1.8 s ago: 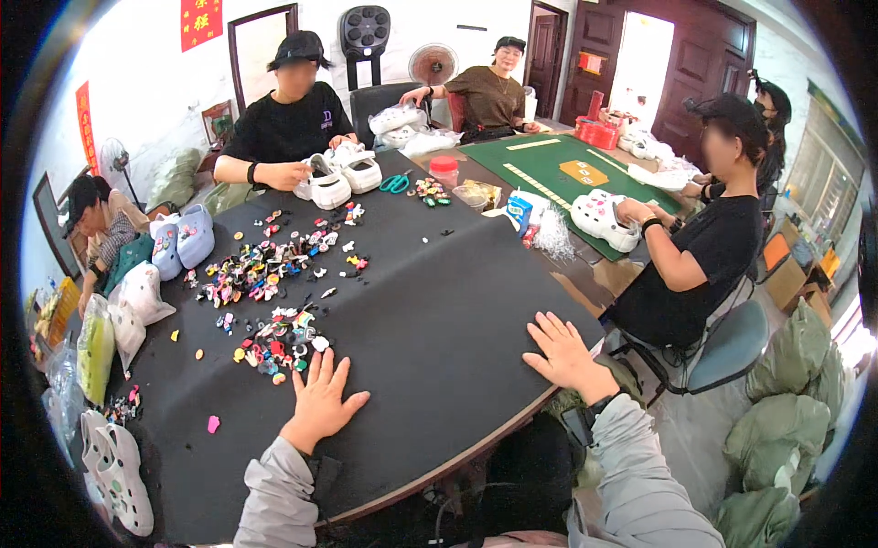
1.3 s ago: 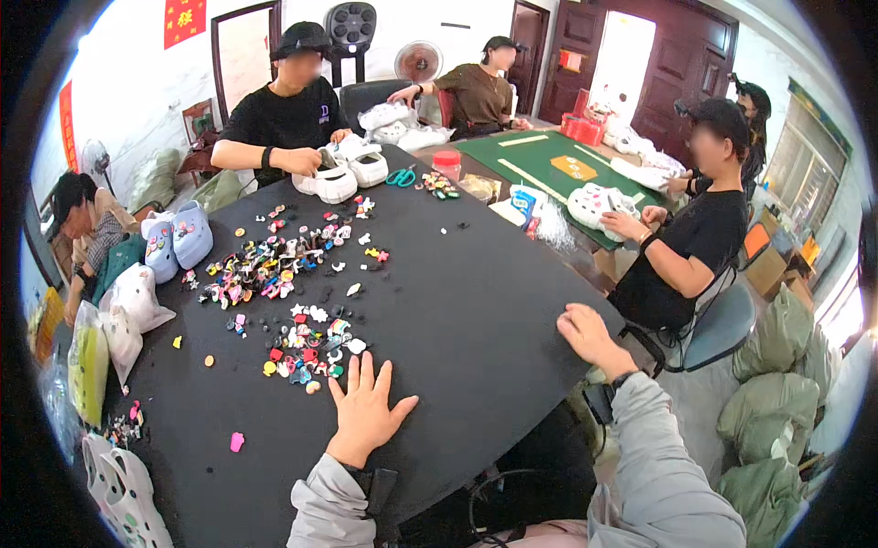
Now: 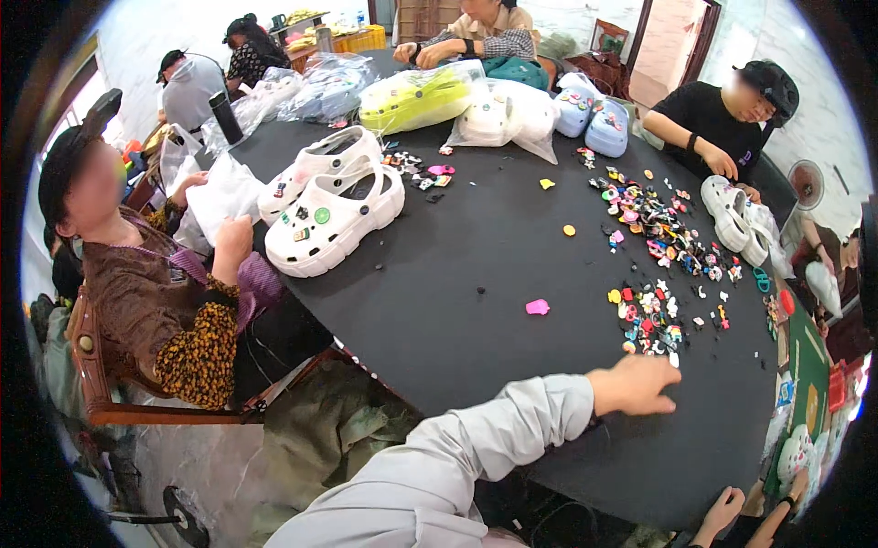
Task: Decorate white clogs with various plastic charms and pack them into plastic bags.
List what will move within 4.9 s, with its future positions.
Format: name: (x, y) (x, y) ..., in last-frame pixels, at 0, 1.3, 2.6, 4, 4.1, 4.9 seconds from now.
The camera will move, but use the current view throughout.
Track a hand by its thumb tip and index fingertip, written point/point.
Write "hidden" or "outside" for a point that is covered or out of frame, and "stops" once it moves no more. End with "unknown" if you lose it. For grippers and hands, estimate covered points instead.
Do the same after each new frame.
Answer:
white clog with green lime charm: (335, 222) (476, 220) (678, 454) (741, 447) (741, 447) (692, 456)
white clog with pink charms: (316, 164) (458, 121) (725, 431) (727, 439) stops
thin translucent white plastic bag: (224, 196) (224, 196) (224, 196) (619, 443) (628, 442) (666, 496)
left hand: (660, 412)/(668, 381) (420, 139)/(437, 129) (577, 406)/(615, 331) (699, 519)/(727, 458) (708, 517)/(738, 453) (686, 403)/(692, 370)
right hand: (732, 489)/(732, 492) (721, 487)/(726, 487) (708, 481)/(732, 461) (652, 515)/(724, 480) (667, 510)/(738, 477) (695, 515)/(708, 500)

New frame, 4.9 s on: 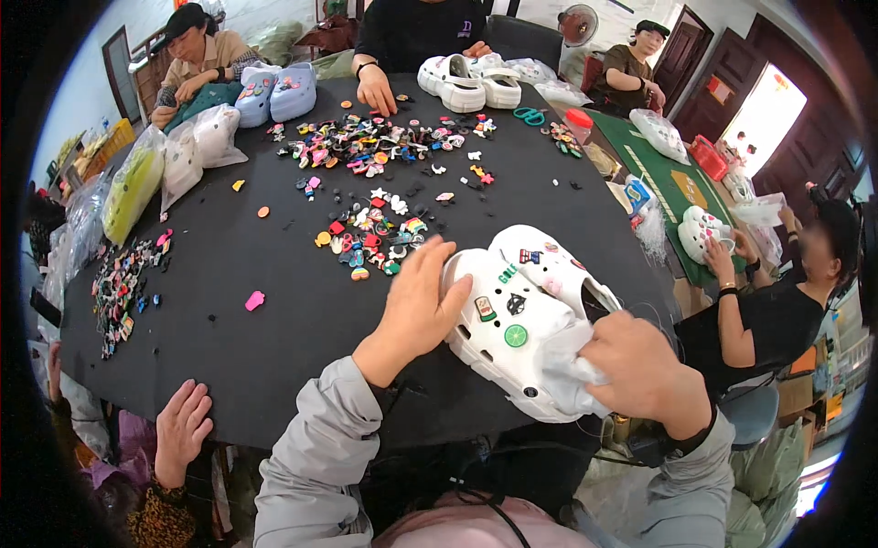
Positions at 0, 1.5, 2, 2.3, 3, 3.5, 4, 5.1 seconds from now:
white clog with green lime charm: (513, 333) (511, 331) (508, 328) (505, 328) (504, 329) (490, 325) (507, 335) (501, 332)
thin translucent white plastic bag: (571, 364) (561, 360) (552, 339) (547, 348) (552, 365) (534, 366) (535, 348) (517, 346)
small black and white charm: hidden hidden hidden hidden hidden (339, 116) (481, 292) hidden
left hand: (466, 284)/(449, 249) (473, 284)/(458, 256) (474, 284)/(459, 256) (471, 285)/(459, 257) (307, 171)/(305, 148) (342, 126)/(340, 120) (479, 296)/(484, 290) (482, 303)/(512, 265)
right hand: (588, 382)/(590, 359) (589, 406)/(578, 371) (528, 430)/(536, 359) (517, 406)/(528, 363) (526, 403)/(542, 374) (515, 401)/(534, 377) (514, 399)/(530, 364) (509, 405)/(517, 370)

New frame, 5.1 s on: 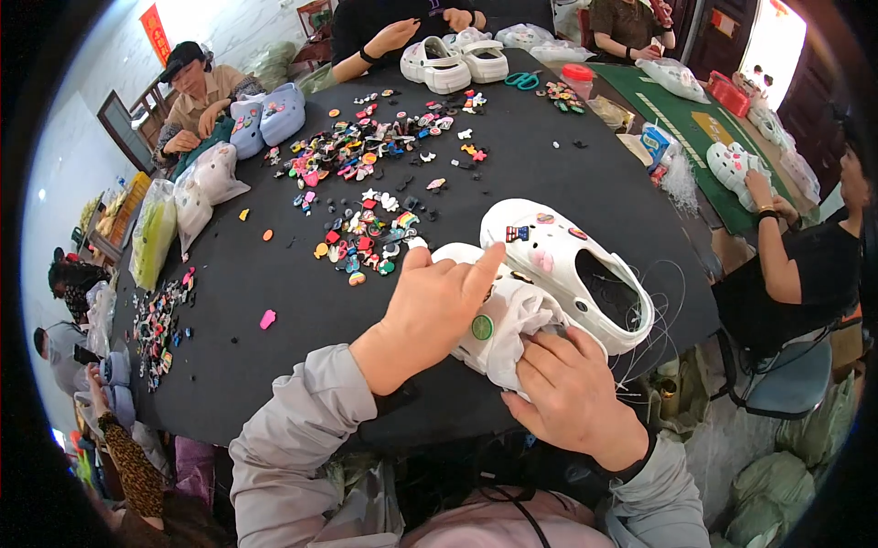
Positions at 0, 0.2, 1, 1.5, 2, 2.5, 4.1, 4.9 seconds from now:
white clog with green lime charm: (497, 322) (497, 319) (491, 315) (485, 315) (475, 357) (485, 369) stops
white clog with pink charms: (567, 270) (567, 270) (567, 270) (567, 270) (567, 270) (561, 262) (545, 279) (547, 282)
thin translucent white plastic bag: (519, 336) (519, 335) (528, 352) (525, 357) (527, 372) stops
small black and white charm: hidden hidden (476, 281) (469, 282) (438, 338) stops
left hand: (472, 294)/(495, 249) (461, 306)/(486, 241) (423, 235)/(435, 211) (365, 190)/(361, 178) (371, 185)/(369, 178) (375, 188)/(372, 180) (514, 245)/(532, 229) (484, 273)/(542, 225)
right hand: (513, 400)/(517, 362) (514, 400)/(518, 363) (522, 399)/(530, 362) (520, 399)/(527, 372) (532, 426)/(537, 402) (555, 332)/(587, 277) (538, 322)/(538, 288) (533, 329)/(538, 290)

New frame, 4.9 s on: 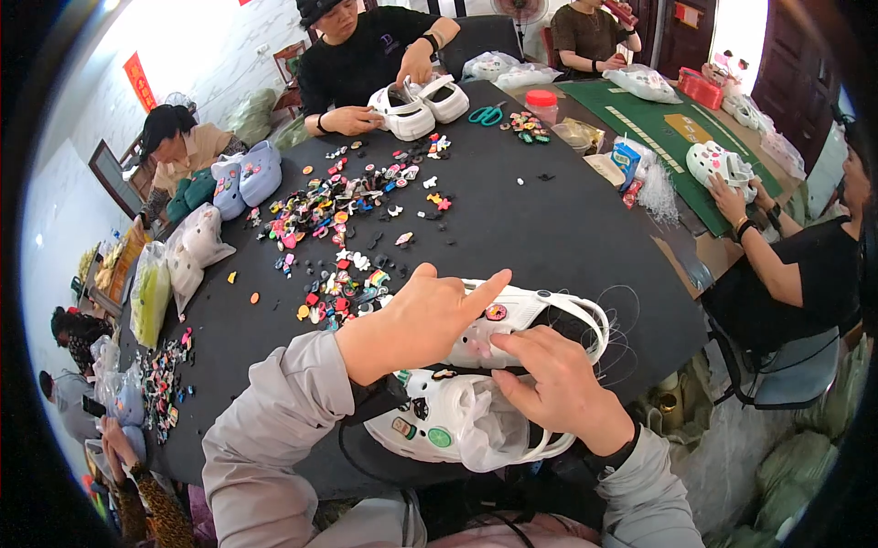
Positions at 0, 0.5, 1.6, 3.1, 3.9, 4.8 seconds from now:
left hand: (451, 325)/(502, 273) (467, 332)/(516, 280) (468, 311)/(494, 263) (450, 344)/(493, 297) (457, 327)/(470, 313) (450, 341)/(488, 301)
right hand: (499, 377)/(498, 341) (506, 371)/(500, 338) (509, 368)/(500, 346) (503, 381)/(500, 356) stops

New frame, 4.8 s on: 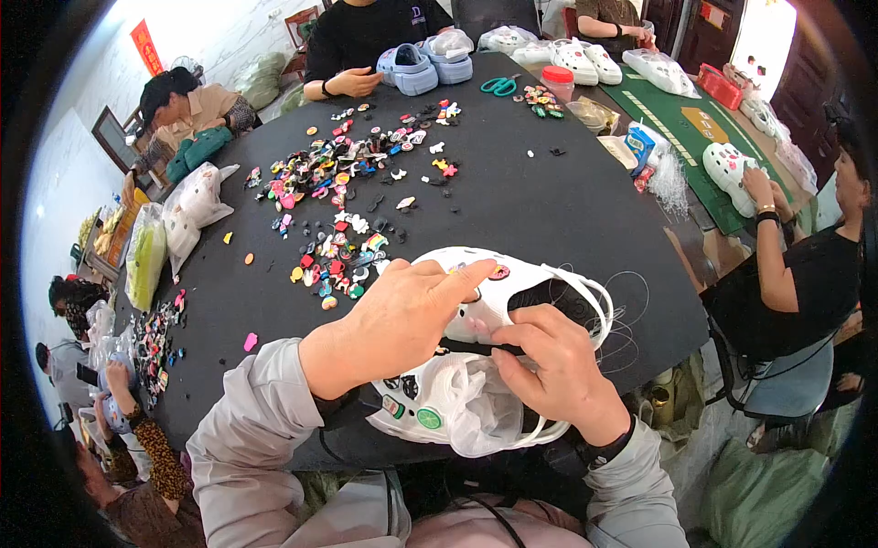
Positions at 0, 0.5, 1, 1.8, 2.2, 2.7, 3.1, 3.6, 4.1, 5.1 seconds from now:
white clog with green lime charm: (453, 407) (435, 396) (677, 230) hidden hidden hidden hidden hidden hidden hidden
white clog with pink charms: (510, 299) (496, 300) (722, 192) hidden hidden hidden hidden hidden hidden hidden
thin translucent white plastic bag: (483, 415) (481, 416) (699, 252) hidden hidden hidden hidden hidden hidden hidden
small white charm with dark outline: (471, 295) (454, 277) hidden hidden hidden hidden hidden hidden hidden hidden
green woven sack with frayed edge: hidden hidden hidden (287, 540) (287, 540) (287, 540) (265, 513) (273, 502) (246, 506) (324, 519)
left hand: (446, 313)/(489, 273) (356, 310)/(356, 269) (330, 328)/(320, 297) (361, 324)/(348, 298) (208, 455)/(194, 427) (339, 499)/(328, 496) (361, 495)/(350, 485) (355, 491)/(345, 485) (324, 517)/(324, 510) (316, 495)/(326, 499)
right hand: (501, 355)/(501, 336) (490, 376)/(494, 360) (726, 239)/(725, 220) (688, 240)/(694, 226) (634, 250)/(630, 228) (389, 412)/(346, 392) (373, 432)/(351, 403) (376, 433)/(355, 404) (368, 444)/(336, 428) (369, 505)/(359, 501)

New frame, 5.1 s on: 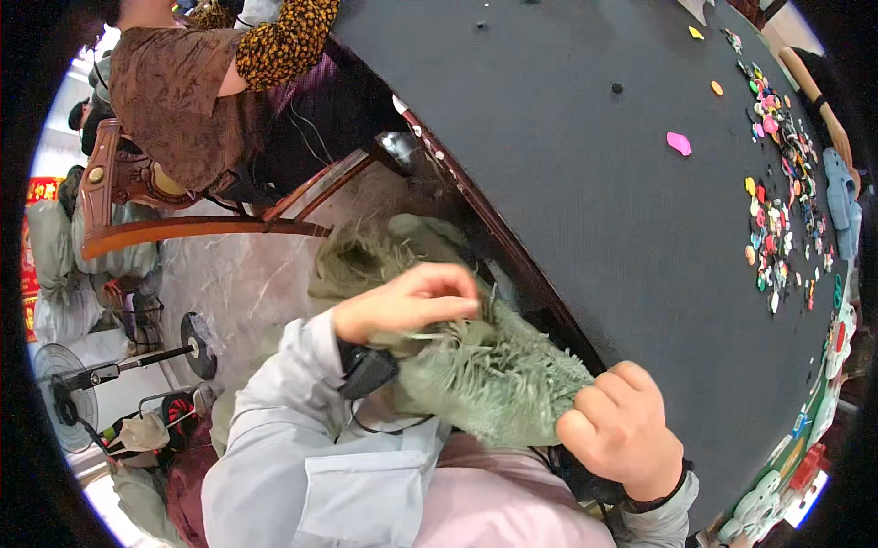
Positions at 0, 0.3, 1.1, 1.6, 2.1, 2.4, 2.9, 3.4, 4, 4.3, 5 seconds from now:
green woven sack with frayed edge: (460, 353) (426, 361) (455, 313) (457, 303) (452, 314) (505, 360) (488, 401) (457, 339) (411, 340) (409, 332) (429, 299)
pair of white clogs in a clear bag: hidden hidden hidden hidden hidden (334, 299) (661, 9) (594, 105) stops
left hand: (475, 310)/(468, 315) (383, 356)/(386, 344) (404, 297)/(408, 301) (436, 299)/(442, 298) (391, 305)/(392, 298) (236, 347)/(268, 351) unknown
right hand: (576, 433)/(591, 434) (598, 428)/(614, 430) (589, 444)/(602, 440) (568, 426)/(578, 426) (562, 410)/(571, 408) (561, 397)/(570, 398) (568, 408)/(571, 411) (548, 436)/(555, 428) (545, 422)/(556, 420) (539, 458)/(550, 456) (501, 446)/(515, 436)

